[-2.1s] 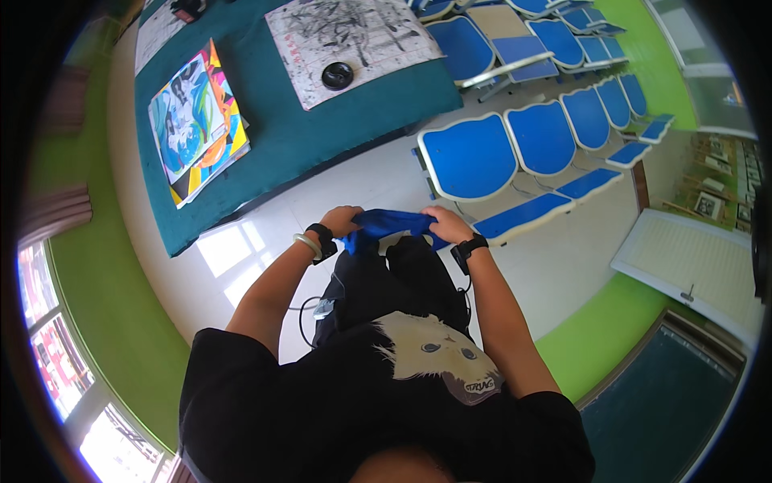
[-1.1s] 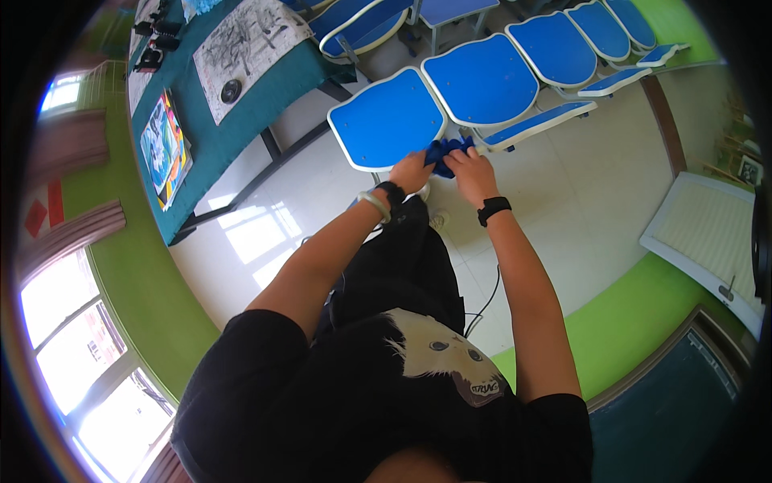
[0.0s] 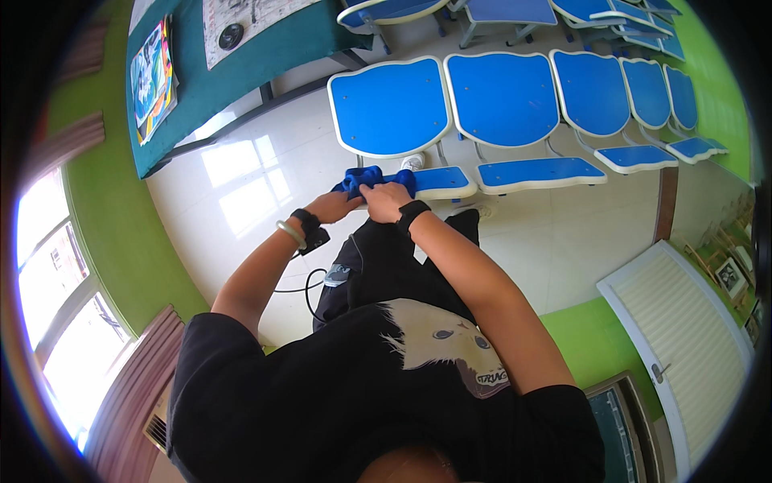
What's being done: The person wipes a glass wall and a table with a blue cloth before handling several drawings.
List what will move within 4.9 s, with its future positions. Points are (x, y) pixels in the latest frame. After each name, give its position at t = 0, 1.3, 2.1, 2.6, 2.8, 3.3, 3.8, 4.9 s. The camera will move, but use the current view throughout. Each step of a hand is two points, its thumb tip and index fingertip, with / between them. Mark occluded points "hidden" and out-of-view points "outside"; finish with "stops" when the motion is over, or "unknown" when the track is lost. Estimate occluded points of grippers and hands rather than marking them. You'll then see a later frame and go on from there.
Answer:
blue cloth: (372, 181) (552, 171) (538, 166) (522, 167) (556, 166) (619, 158) (655, 159) (676, 139)
left hand: (361, 200)/(354, 206) (542, 185)/(535, 165) (530, 166)/(523, 172) (510, 186)/(498, 191) (548, 178)/(539, 181) (617, 164)/(603, 148) (653, 155)/(644, 151) (673, 155)/(664, 145)
right hand: (375, 205)/(366, 193) (574, 180)/(570, 166) (559, 163)/(555, 165) (549, 183)/(533, 176) (578, 183)/(568, 178) (637, 171)/(633, 163) (669, 161)/(664, 153) (689, 163)/(686, 154)

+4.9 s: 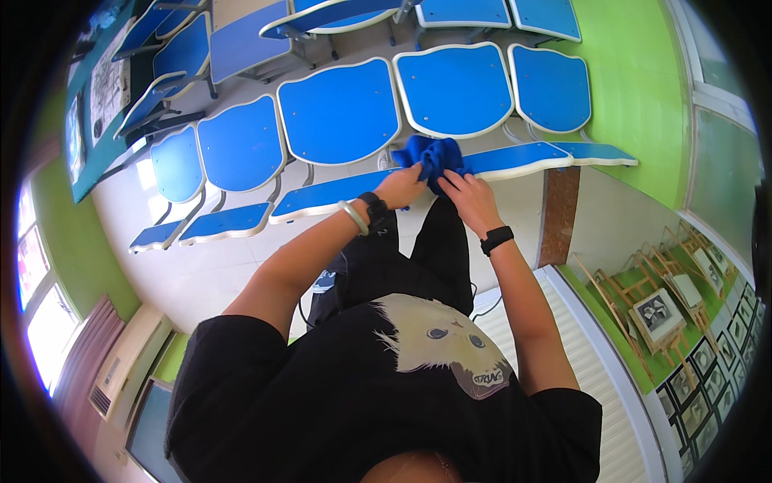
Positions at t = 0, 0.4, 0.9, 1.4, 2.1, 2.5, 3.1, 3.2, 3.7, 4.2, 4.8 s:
blue cloth: (432, 158) (482, 169) (550, 153) (564, 173) (684, 233) (731, 267) hidden hidden (751, 280) (753, 261) (752, 266)
left hand: (422, 184)/(418, 169) (479, 191)/(469, 167) (539, 168)/(531, 144) (556, 177)/(551, 165) (669, 209)/(675, 203) (733, 219)/(738, 215) unknown
right hand: (454, 194)/(442, 180) (512, 191)/(501, 179) (566, 171)/(564, 158) (579, 198)/(576, 182) (692, 254)/(696, 247) (735, 298)/(739, 299) unknown

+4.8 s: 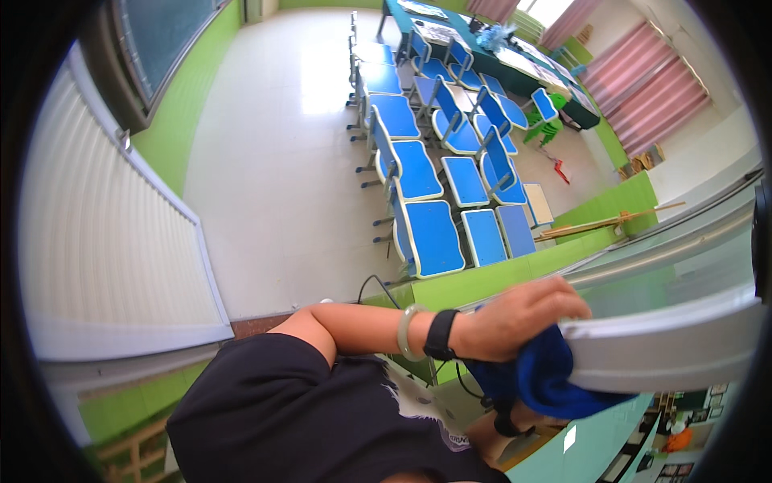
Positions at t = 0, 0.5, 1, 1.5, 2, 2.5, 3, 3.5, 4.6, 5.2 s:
blue cloth: (546, 374) (497, 363) (471, 374) (549, 397) (672, 273) (573, 293) (565, 351) outside outside outside
left hand: (555, 334)/(585, 311) (502, 352)/(492, 317) (417, 373)/(413, 361) (488, 421)/(486, 419) (669, 277)/(703, 263) (554, 285)/(580, 289) (536, 346)/(518, 398) outside outside outside
right hand: (568, 376)/(617, 385) (479, 359)/(548, 321) (498, 368)/(522, 348) (581, 361)/(619, 358) (670, 258)/(695, 240) (572, 283)/(599, 265) (581, 337)/(593, 342) outside outside outside

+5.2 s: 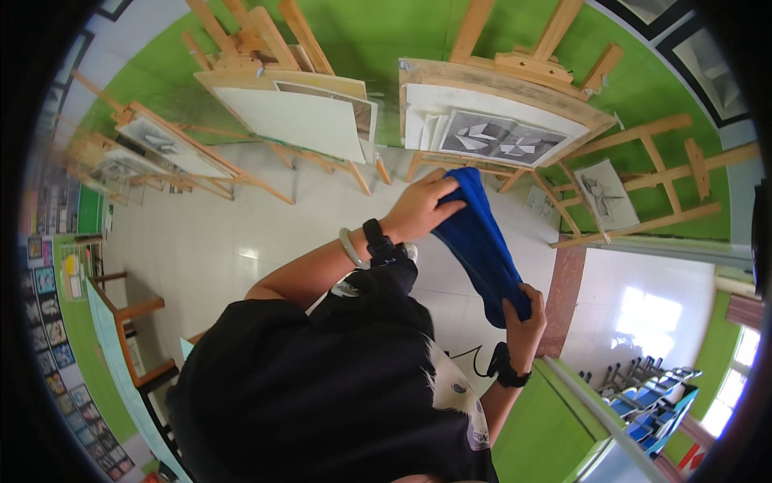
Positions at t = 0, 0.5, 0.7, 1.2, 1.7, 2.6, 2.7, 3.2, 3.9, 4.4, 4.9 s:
blue cloth: (481, 244) (379, 296) (346, 319) (256, 321) (222, 335) (181, 359) (189, 365) (223, 366) (269, 403) (254, 373) (222, 375)
left hand: (461, 205)/(462, 189) (364, 260)/(373, 240) (327, 290)/(344, 272) (237, 292)/(250, 285) (209, 308)/(217, 306) (175, 341)/(186, 343) (186, 350)/(198, 349) (213, 370)/(226, 370) (255, 405)/(271, 408) (240, 375)/(248, 372) (218, 384)/(224, 375)
right hand: (507, 303)/(519, 288) (398, 350)/(411, 338) (357, 368)/(370, 360) (271, 362)/(280, 360) (232, 366)/(239, 368) (188, 383)/(194, 387) (197, 390)/(205, 395) (217, 374)/(228, 381) (263, 406)/(277, 418) (244, 371)/(256, 375) (218, 385)/(223, 383)

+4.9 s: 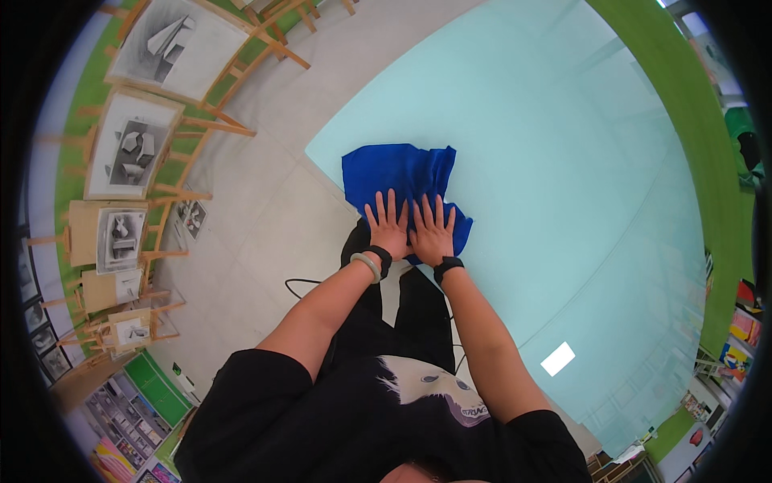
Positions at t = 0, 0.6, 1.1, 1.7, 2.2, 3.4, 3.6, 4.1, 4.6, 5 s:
blue cloth: (404, 193) (469, 221) (477, 143) (443, 96) (402, 170) (459, 91) (450, 91) (437, 165) (528, 188) (554, 207)
left hand: (415, 240)/(407, 199) (464, 256)/(482, 209) (471, 171)/(494, 131) (439, 125)/(441, 80) (408, 219)/(396, 169) (459, 103)/(469, 59) (453, 107)/(456, 64) (444, 202)/(433, 147) (534, 207)/(537, 154) (557, 230)/(568, 185)
right hand: (415, 229)/(417, 202) (472, 256)/(490, 225) (476, 174)/(495, 146) (442, 127)/(453, 98) (415, 217)/(416, 183) (449, 106)/(484, 76) (442, 114)/(472, 80) (438, 211)/(447, 164) (527, 213)/(549, 182) (548, 234)/(576, 216)

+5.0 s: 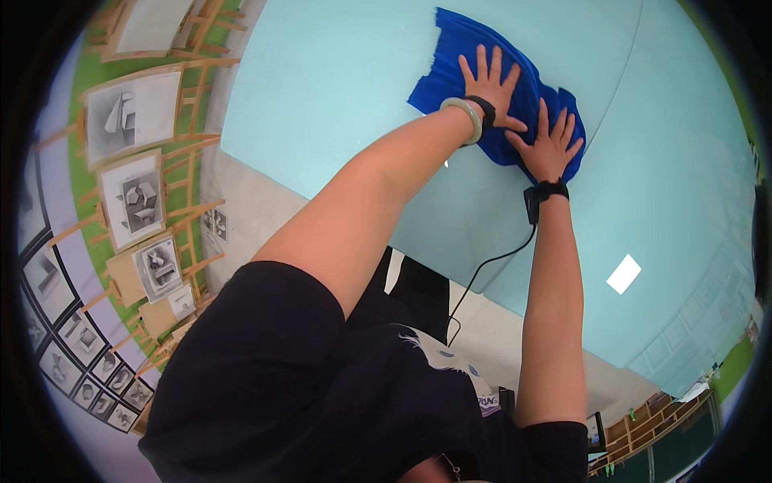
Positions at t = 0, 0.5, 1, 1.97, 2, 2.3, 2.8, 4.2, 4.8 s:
blue cloth: (504, 99) (475, 167) (383, 162) (371, 182) (378, 186) (416, 206) (490, 238) (575, 163) (612, 152)
left hand: (522, 127)/(514, 65) (467, 209)/(489, 165) (388, 195)/(389, 145) (383, 216)/(370, 162) (390, 219)/(376, 166) (435, 250)/(424, 198) (500, 274)/(502, 226) (580, 183)/(586, 131) (617, 161)/(619, 110)
right hand: (507, 135)/(540, 102) (455, 210)/(496, 191) (382, 201)/(411, 165) (387, 221)/(385, 194) (394, 224)/(392, 198) (434, 249)/(438, 225) (494, 278)/(523, 257) (577, 198)/(602, 145) (616, 174)/(634, 143)

